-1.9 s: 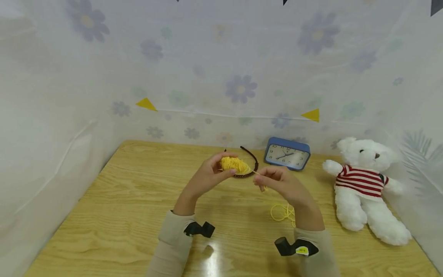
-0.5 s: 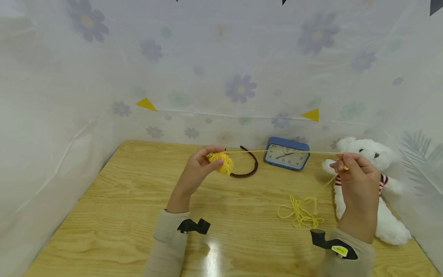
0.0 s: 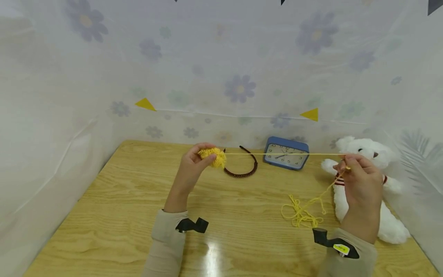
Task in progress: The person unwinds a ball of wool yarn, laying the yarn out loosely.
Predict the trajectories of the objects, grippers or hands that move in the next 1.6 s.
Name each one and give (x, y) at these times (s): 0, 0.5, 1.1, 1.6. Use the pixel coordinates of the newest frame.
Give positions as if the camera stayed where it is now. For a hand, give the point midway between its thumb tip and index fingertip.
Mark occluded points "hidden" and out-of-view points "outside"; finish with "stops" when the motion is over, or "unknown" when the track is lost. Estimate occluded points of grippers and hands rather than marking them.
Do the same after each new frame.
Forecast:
ball of yellow yarn: (214, 157) (225, 160) (233, 164) (220, 155)
left hand: (217, 152) (231, 156) (238, 159) (224, 151)
right hand: (347, 157) (293, 174) (249, 172) (278, 166)

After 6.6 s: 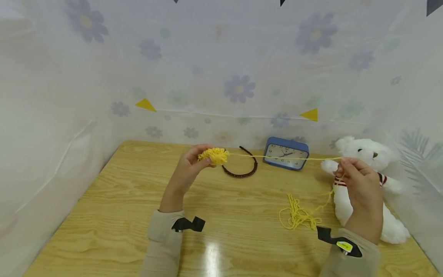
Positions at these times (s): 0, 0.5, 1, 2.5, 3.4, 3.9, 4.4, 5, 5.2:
ball of yellow yarn: (215, 156) (226, 162) (236, 167) (229, 164) (214, 154) (227, 161) (235, 167) (235, 165) (231, 163)
left hand: (215, 154) (228, 160) (238, 165) (231, 160) (213, 152) (227, 159) (237, 165) (237, 165) (234, 163)
right hand: (345, 161) (295, 181) (273, 180) (352, 154) (351, 158) (296, 170) (284, 165) (250, 177) (262, 175)

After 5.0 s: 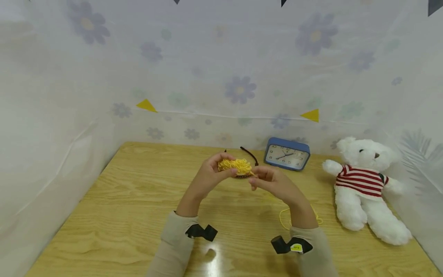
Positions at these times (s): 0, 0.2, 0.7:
ball of yellow yarn: (236, 166) (232, 164) (226, 161)
left hand: (238, 166) (235, 164) (228, 161)
right hand: (251, 178) (263, 176) (324, 152)

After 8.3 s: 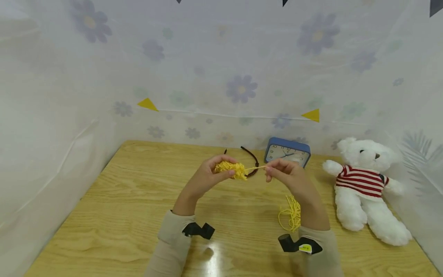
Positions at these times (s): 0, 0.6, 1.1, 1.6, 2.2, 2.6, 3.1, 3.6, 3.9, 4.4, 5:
ball of yellow yarn: (232, 169) (231, 169) (227, 167) (229, 169) (234, 170) (234, 171) (230, 169) (223, 165) (221, 164) (223, 165) (228, 167)
left hand: (238, 168) (236, 167) (233, 165) (234, 166) (239, 168) (240, 169) (237, 167) (230, 163) (228, 162) (229, 163) (235, 166)
right hand: (269, 170) (347, 155) (355, 160) (309, 175) (264, 173) (259, 178) (321, 157) (379, 160) (377, 161) (311, 173) (275, 180)

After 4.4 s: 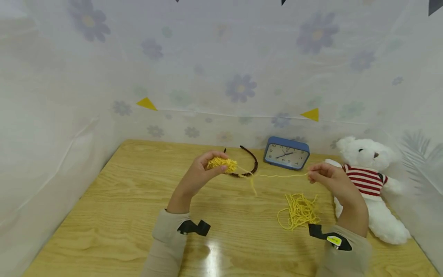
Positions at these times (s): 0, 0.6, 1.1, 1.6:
right hand: (310, 173) (274, 179) (246, 181) (291, 159)

